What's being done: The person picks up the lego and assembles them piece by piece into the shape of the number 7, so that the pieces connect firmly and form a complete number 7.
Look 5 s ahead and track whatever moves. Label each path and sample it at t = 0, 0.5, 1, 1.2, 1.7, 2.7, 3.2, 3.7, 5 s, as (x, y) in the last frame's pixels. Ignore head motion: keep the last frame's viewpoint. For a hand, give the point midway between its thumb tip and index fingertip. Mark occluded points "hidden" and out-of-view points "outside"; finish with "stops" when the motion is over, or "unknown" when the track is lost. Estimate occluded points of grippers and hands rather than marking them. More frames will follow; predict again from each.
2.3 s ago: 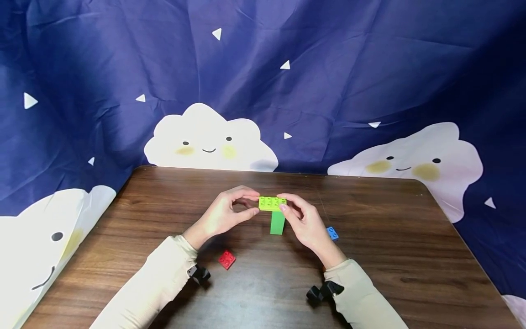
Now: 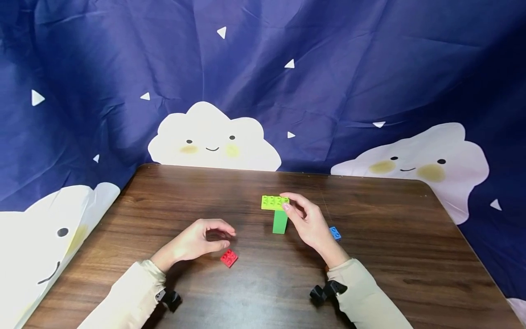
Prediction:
red square lego brick: (229, 259) (229, 259) (230, 258) (230, 258) (230, 256) (233, 238) (237, 230) (238, 220) (245, 207)
left hand: (238, 239) (233, 253) (233, 257) (233, 257) (233, 254) (235, 238) (240, 230) (241, 222) (248, 208)

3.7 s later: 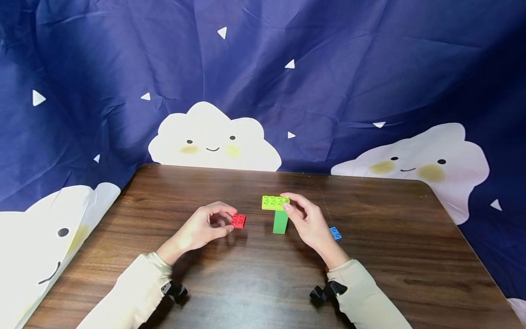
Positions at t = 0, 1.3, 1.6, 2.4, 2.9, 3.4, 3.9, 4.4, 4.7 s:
red square lego brick: (238, 220) (245, 207) (250, 205) (255, 201) stops
left hand: (241, 222) (248, 208) (251, 206) (257, 203) (258, 202) (259, 203) (261, 205) (266, 205) (268, 204)

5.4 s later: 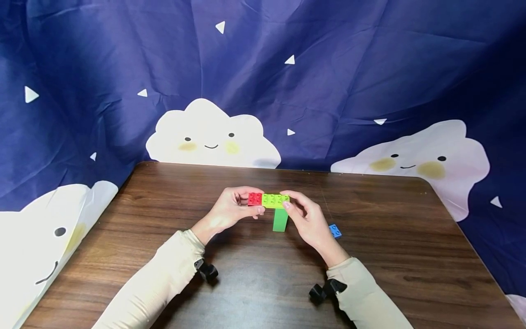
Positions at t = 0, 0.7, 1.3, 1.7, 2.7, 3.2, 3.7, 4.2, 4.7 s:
blue rectangular lego brick: (334, 230) (334, 230) (334, 230) (334, 230) (334, 230) (326, 234) (326, 233) (324, 231) (316, 220)
right hand: (288, 199) (288, 198) (290, 197) (302, 200) (332, 219) (335, 228) (334, 231) (333, 230) (328, 221)

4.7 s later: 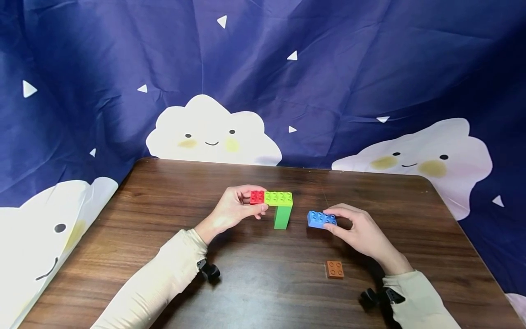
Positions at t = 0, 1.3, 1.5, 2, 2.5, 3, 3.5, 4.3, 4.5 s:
blue rectangular lego brick: (322, 220) (298, 196) (293, 195) (281, 190) (270, 192) (264, 191) (261, 192) (261, 196) (260, 196)
right hand: (329, 219) (315, 196) (311, 194) (296, 191) (284, 191) (278, 191) (273, 193) stops

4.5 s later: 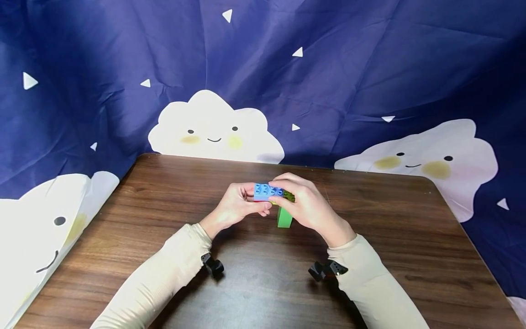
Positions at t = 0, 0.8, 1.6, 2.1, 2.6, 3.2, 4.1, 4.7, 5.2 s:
right hand: (275, 192) (275, 194) (278, 191) (276, 192) (278, 191) (284, 189) (316, 199) (327, 219) (340, 234)

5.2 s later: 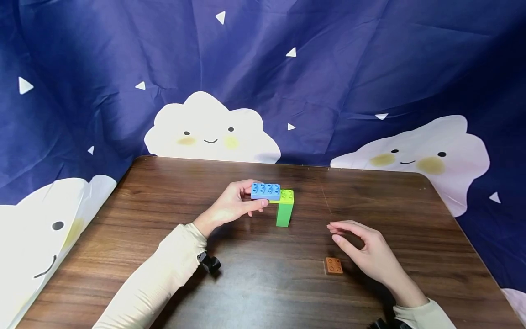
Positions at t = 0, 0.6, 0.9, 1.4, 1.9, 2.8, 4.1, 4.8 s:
brown square lego brick: (333, 266) (333, 266) (333, 266) (333, 264) (331, 256) (326, 233) (305, 195) (292, 191)
right hand: (336, 231) (341, 249) (341, 262) (339, 266) (339, 255) (333, 231) (314, 194) (300, 190)

